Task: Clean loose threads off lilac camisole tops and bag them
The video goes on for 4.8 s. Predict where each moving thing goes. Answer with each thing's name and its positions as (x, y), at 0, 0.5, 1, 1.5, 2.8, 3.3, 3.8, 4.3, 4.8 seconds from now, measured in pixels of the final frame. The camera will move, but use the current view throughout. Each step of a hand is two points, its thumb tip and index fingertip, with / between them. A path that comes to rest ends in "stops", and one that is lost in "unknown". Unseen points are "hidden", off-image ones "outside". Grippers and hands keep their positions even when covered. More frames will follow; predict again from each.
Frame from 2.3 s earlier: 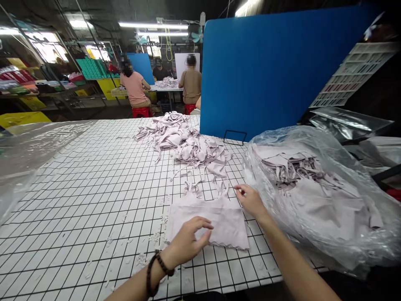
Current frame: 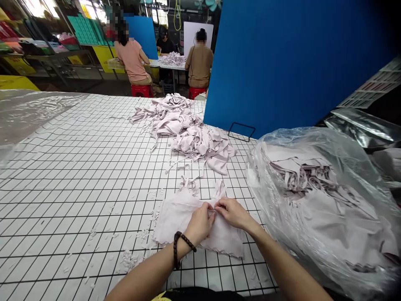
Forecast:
lilac camisole top: (200, 226) (199, 227) (197, 227) (194, 229) (176, 231) (179, 232) (177, 229) stops
left hand: (217, 212)/(214, 212) (217, 211)/(215, 213) (216, 212)/(214, 215) (215, 211)/(209, 202) (171, 192)/(189, 193) (188, 203)/(188, 199) (185, 205)/(183, 201) (185, 209)/(183, 205) (185, 209)/(182, 207)
right hand: (218, 207)/(216, 211) (217, 206)/(216, 211) (222, 212)/(218, 214) (217, 186)/(209, 180) (185, 187)/(182, 185) (195, 199)/(188, 190) (187, 205)/(187, 209) (187, 201)/(188, 204) (185, 203)/(185, 206)

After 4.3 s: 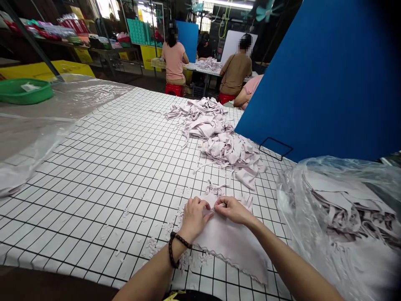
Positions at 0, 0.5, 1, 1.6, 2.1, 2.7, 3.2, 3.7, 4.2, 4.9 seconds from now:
lilac camisole top: (223, 234) (223, 234) (223, 234) (224, 234) (215, 228) stops
lilac camisole top: hidden hidden hidden hidden hidden (195, 161) (189, 166) (183, 167) (174, 182) (167, 168)
left hand: (212, 214)/(209, 209) (212, 213)/(208, 210) (211, 213)/(207, 211) (212, 213)/(208, 211) (209, 209)/(207, 207) (190, 188)/(178, 182) (171, 172)/(174, 171) (184, 177)/(182, 175) (166, 175)/(168, 175) (123, 175)/(127, 164)
right hand: (217, 207)/(216, 210) (214, 208)/(212, 211) (214, 208)/(213, 212) (215, 210)/(214, 212) (224, 170)/(219, 165) (194, 158)/(198, 161) (213, 140)/(215, 147) (193, 152)/(199, 156) (183, 180)/(179, 167) (203, 153)/(203, 150)

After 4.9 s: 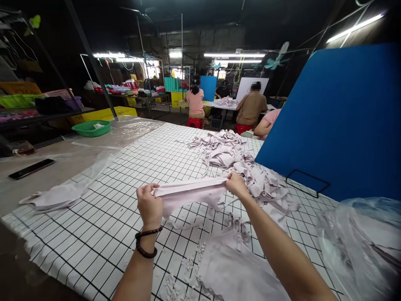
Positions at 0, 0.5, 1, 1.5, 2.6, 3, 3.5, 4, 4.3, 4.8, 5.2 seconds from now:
lilac camisole top: (191, 195) (194, 198) (190, 211) (194, 203) (179, 215) (165, 232) (163, 238) (164, 236) (169, 217) (189, 201) (188, 205)
left hand: (155, 197)/(159, 188) (162, 205)/(169, 196) (168, 205)/(163, 199) (166, 195)/(167, 200) (182, 203)/(185, 201) (148, 244)/(144, 234) (144, 257)/(141, 258) (140, 254)/(138, 257) (141, 219)/(140, 222) (145, 173)/(147, 175) (149, 182)/(154, 185)
right hand: (225, 182)/(225, 179) (224, 199)/(222, 187) (213, 202)/(216, 197) (218, 194)/(222, 191) (194, 208)/(189, 205) (177, 200)/(171, 198) (164, 202)/(159, 201) (177, 196)/(180, 193) (196, 189)/(202, 187) (222, 204)/(221, 201) (226, 212)/(225, 207)

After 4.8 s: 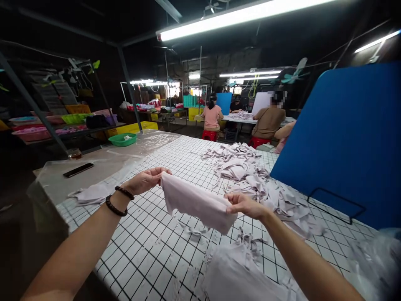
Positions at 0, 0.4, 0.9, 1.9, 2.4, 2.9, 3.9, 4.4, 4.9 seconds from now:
lilac camisole top: (197, 203) (196, 207) (218, 196) (292, 183) (282, 257) outside outside outside outside
left hand: (164, 175)/(164, 178) (166, 183)/(170, 187) (185, 182)/(176, 182) (248, 159)/(254, 152) (240, 218)/(243, 216) (222, 268)/(228, 275) outside outside/(298, 298) outside/(299, 298)
right hand: (228, 210)/(227, 208) (232, 219)/(232, 216) (266, 198)/(270, 201) (353, 180)/(368, 181) (345, 289)/(355, 295) outside (311, 254)/(314, 266) (324, 240)/(330, 247) (330, 240)/(330, 242)

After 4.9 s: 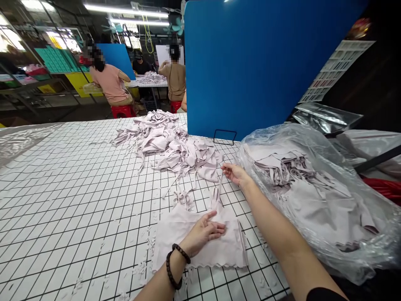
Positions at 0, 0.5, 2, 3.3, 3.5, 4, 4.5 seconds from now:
left hand: (219, 225)/(216, 213) (211, 209)/(209, 201) (217, 227)/(214, 223) (214, 229)/(215, 225) (214, 229)/(216, 224) (215, 226)/(214, 225) (214, 222)/(213, 224)
right hand: (223, 165)/(224, 166) (221, 193)/(215, 191) (215, 218)/(213, 220) (213, 222)/(212, 226) (213, 223)/(212, 226) (219, 218)/(215, 222) (219, 186)/(220, 188)

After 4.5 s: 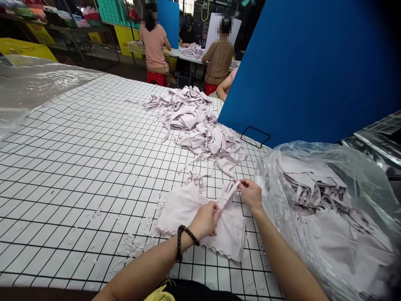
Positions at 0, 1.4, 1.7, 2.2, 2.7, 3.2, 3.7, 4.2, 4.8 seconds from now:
left hand: (222, 210)/(219, 212) (195, 194)/(195, 190) (194, 193)/(195, 190) (195, 193)/(196, 190) (195, 193)/(195, 190) (194, 193)/(195, 190) (183, 183)/(195, 185) (189, 186)/(195, 187) (193, 189)/(198, 192)
right hand: (236, 181)/(236, 183) (207, 160)/(205, 158) (215, 155)/(208, 159) (213, 176)/(218, 178) (216, 171)/(212, 169) (207, 159)/(207, 163) (201, 181)/(192, 177) (205, 187)/(196, 183) (195, 193)/(192, 193)

